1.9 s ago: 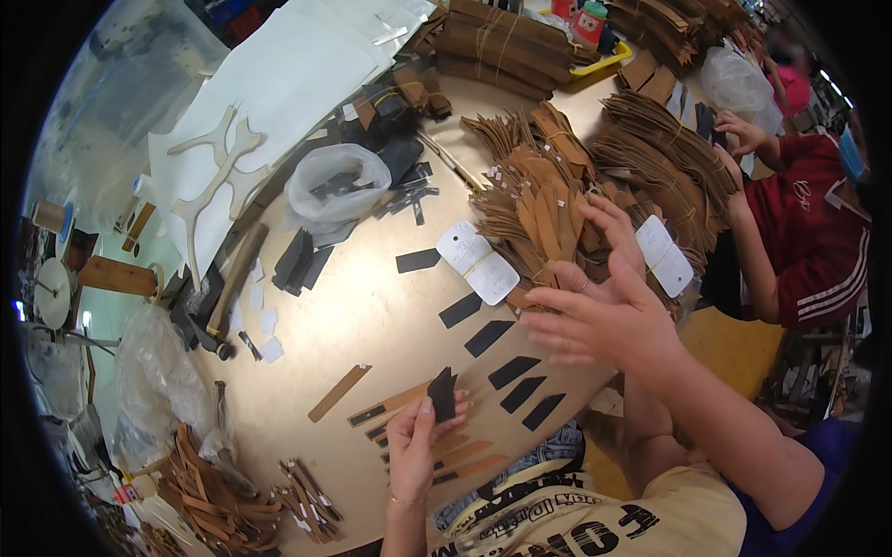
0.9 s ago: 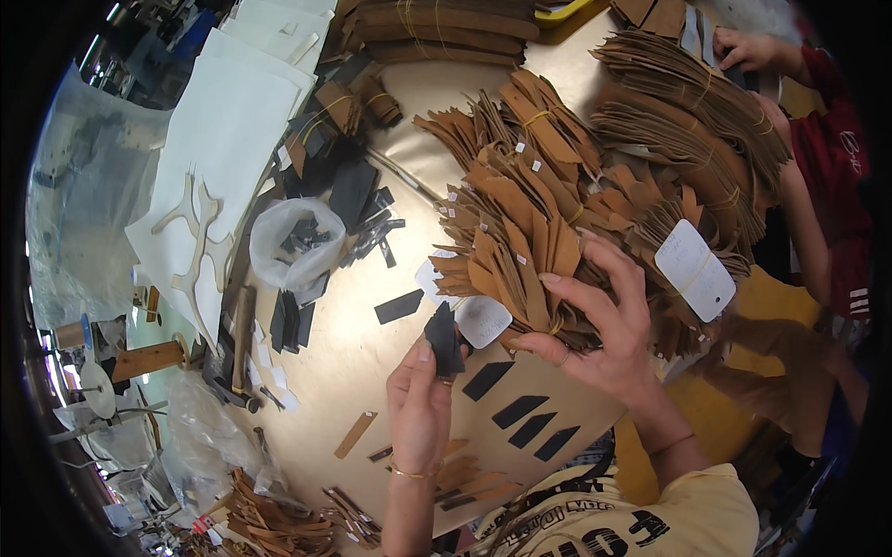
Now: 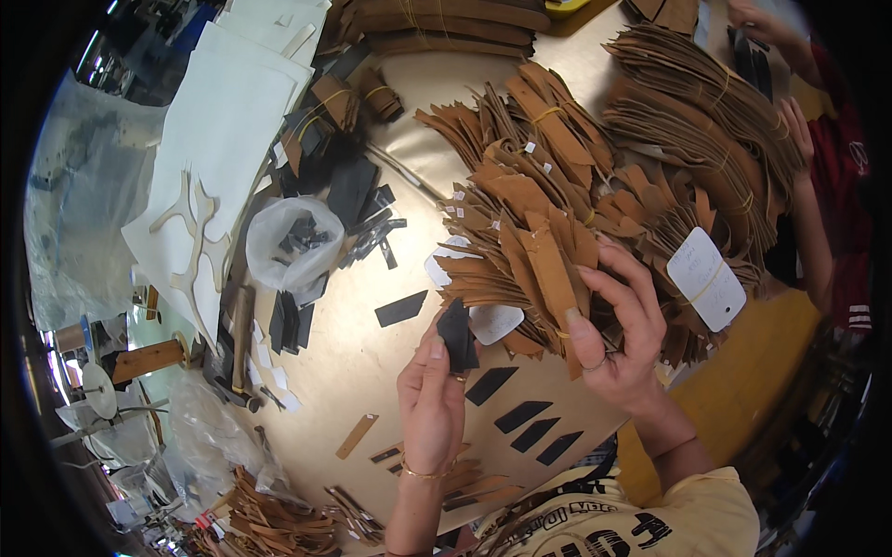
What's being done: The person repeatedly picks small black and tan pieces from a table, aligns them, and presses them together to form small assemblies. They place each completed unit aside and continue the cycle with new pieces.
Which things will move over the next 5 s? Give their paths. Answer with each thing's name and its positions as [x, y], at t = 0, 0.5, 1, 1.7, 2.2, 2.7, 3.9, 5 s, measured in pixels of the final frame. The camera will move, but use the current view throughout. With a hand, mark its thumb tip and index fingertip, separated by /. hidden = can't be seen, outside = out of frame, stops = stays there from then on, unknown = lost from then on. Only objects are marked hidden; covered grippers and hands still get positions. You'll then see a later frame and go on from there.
bundle of tan strips with white tag: [530, 262] [531, 265] [523, 255] [415, 181] [431, 197] stops
stack of black pieces: [456, 334] [462, 330] [475, 319] [371, 220] [328, 262] [360, 225] [422, 447] [414, 462]
left hand: [435, 343]/[453, 311] [434, 337]/[458, 311] [448, 328]/[469, 298] [357, 229]/[382, 216] [311, 270]/[331, 247] [342, 228]/[362, 212] [396, 455]/[440, 442] [390, 468]/[423, 455]
right hand: [569, 319]/[583, 271] [579, 312]/[591, 267] [520, 343]/[573, 262] [403, 258]/[427, 173] [476, 326]/[493, 263] [477, 336]/[497, 289] [520, 320]/[530, 279] [528, 415]/[530, 376]

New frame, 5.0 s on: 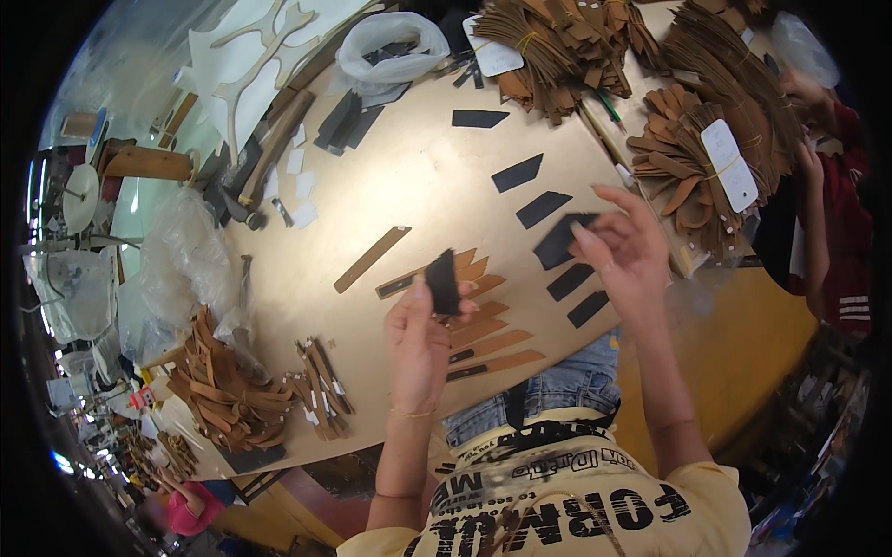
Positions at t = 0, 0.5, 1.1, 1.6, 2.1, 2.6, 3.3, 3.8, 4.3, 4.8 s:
stack of black pieces: [443, 283] [428, 284] [516, 291] [507, 284] [349, 115] [348, 119] [340, 121] [377, 138] [420, 161] [424, 162]
black angled piece: [571, 227] [597, 235] [589, 308] stops
black angled piece: [364, 127] [364, 127] [364, 127] [364, 127] [364, 127] [364, 127] [364, 127] [380, 138] [427, 156] [429, 157]
left hand: [413, 284]/[454, 278] [394, 284]/[433, 278] [490, 299]/[525, 289] [485, 277]/[498, 271] [333, 108]/[332, 107] [358, 130]/[344, 110] [352, 129]/[333, 103] [383, 153]/[374, 138] [420, 175]/[413, 157] [422, 176]/[416, 158]
right hand: [581, 239]/[589, 198] [616, 238]/[609, 216] [619, 313]/[625, 304] [571, 283]/[576, 248] [563, 195]/[560, 173] [396, 129]/[394, 114] [410, 102]/[406, 84] [437, 69]/[433, 60] [492, 120]/[488, 101] [493, 134]/[484, 118]

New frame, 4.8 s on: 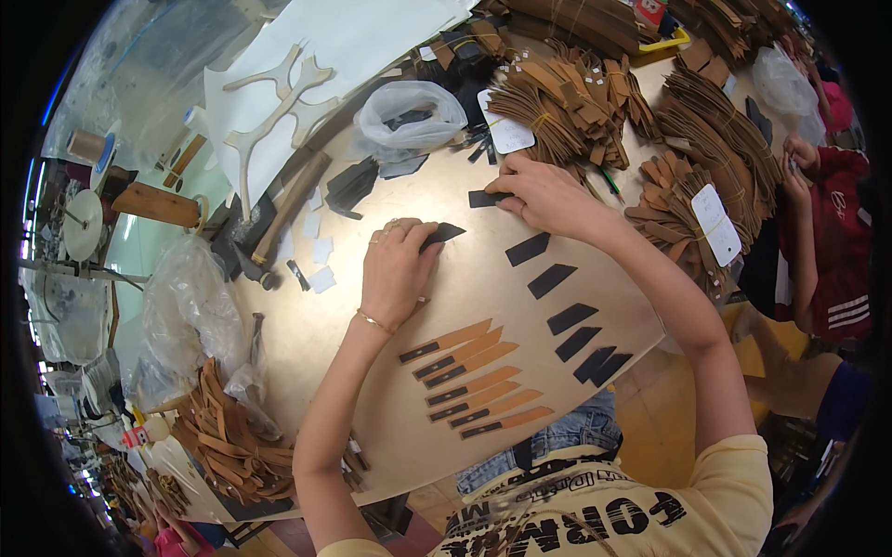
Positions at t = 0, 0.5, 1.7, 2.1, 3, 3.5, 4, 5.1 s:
stack of black pieces: [440, 234] [466, 249] [459, 247] [443, 239] [396, 199] stops
left hand: [436, 247]/[431, 228] [458, 262]/[455, 248] [454, 261]/[449, 238] [436, 252]/[428, 228] [478, 265]/[479, 242] [559, 315]/[562, 309] [558, 313]/[558, 309] [565, 315]/[566, 309]
right hand: [503, 206]/[493, 190] [506, 208]/[493, 195] [546, 258]/[544, 243] [583, 320]/[581, 294] [584, 322]/[593, 310] [594, 324]/[588, 317] [583, 322]/[587, 308] [586, 320]/[590, 321]

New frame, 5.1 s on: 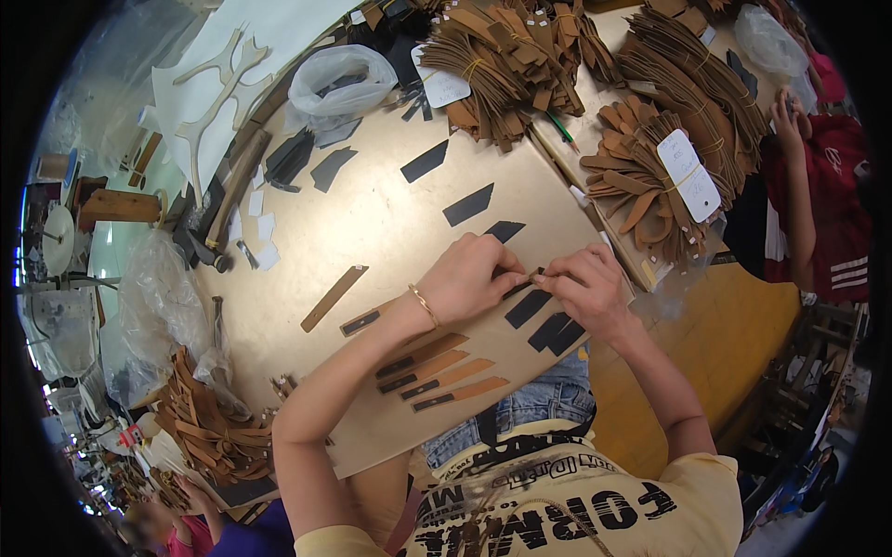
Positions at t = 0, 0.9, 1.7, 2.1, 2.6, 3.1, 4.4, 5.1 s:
tan leather strip: [334, 297] [334, 297] [334, 297] [334, 297] [334, 297] [334, 297] [451, 305] [502, 264]
black angled piece: [524, 281] [531, 278] [529, 274] [523, 261] [511, 262] stops
black angled piece: hidden hidden hidden [549, 280] [516, 285] [524, 281] stops
left hand: [518, 277]/[521, 270] [516, 283]/[518, 276] [512, 277]/[510, 272] [508, 263]/[509, 248] [486, 273]/[501, 254] [408, 292]/[409, 270] [426, 317]/[420, 308] [475, 273]/[470, 265]
right hand: [544, 282]/[548, 283] [546, 286]/[550, 285] [565, 284]/[563, 275] [575, 278]/[572, 271] [536, 274]/[530, 271] [553, 264]/[538, 254] [449, 309]/[444, 284] [519, 251]/[520, 194]

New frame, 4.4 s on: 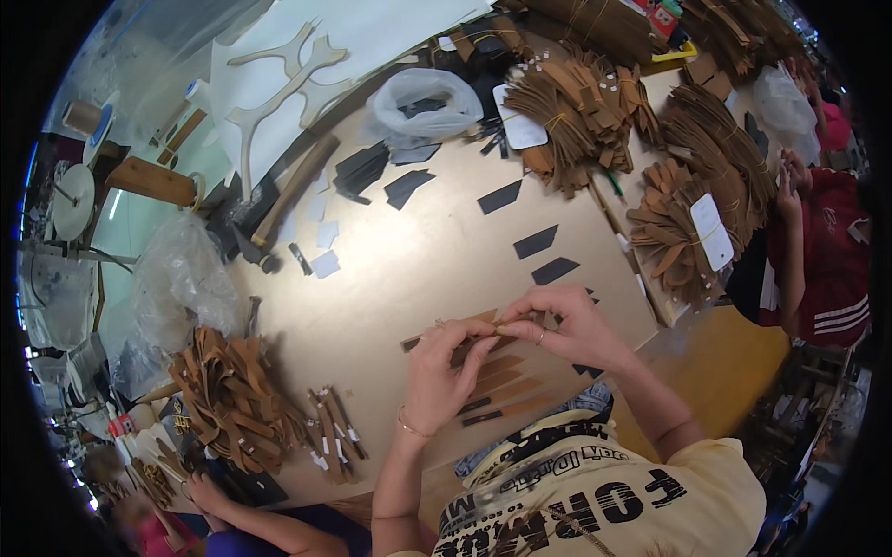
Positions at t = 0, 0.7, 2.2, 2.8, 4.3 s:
tan leather strip: [495, 329] [540, 295] hidden [549, 309] [550, 307]
left hand: [490, 338]/[485, 330] [532, 301]/[526, 294] [558, 348]/[551, 294] [538, 327]/[535, 322] [529, 329]/[541, 307]
right hand: [513, 332]/[508, 309] [571, 286]/[574, 235] [587, 357]/[577, 316] [582, 295]/[579, 278] [582, 288]/[581, 274]

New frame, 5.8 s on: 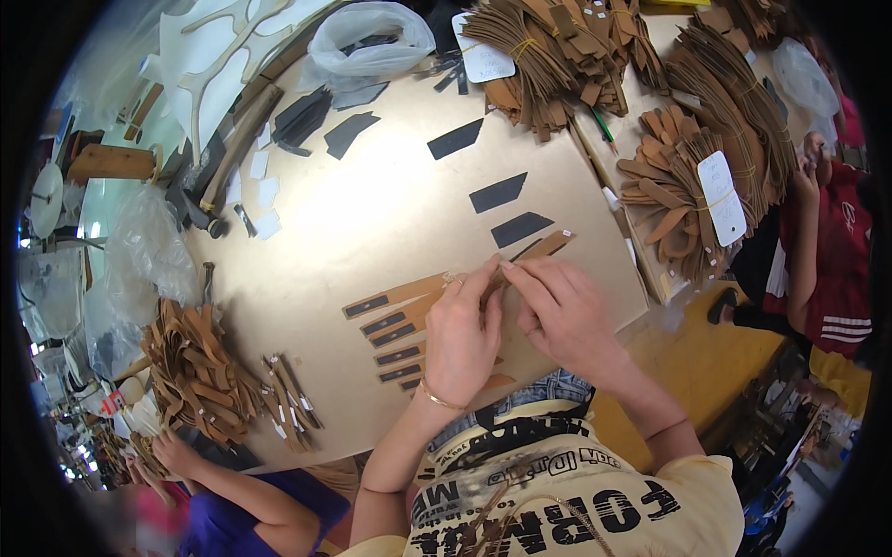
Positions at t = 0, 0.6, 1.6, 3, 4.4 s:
tan leather strip: [530, 255] [521, 263] [545, 242] [521, 263] hidden
black angled piece: [527, 249] [536, 252] [547, 237] hidden hidden
left hand: [496, 292]/[497, 261] [519, 289]/[515, 272] [260, 225]/[256, 217] [463, 308]/[461, 297] [269, 349]/[255, 341]
right hand: [526, 305]/[513, 263] [539, 256]/[539, 241] [544, 247]/[545, 219] [527, 307]/[507, 261] [576, 239]/[582, 204]

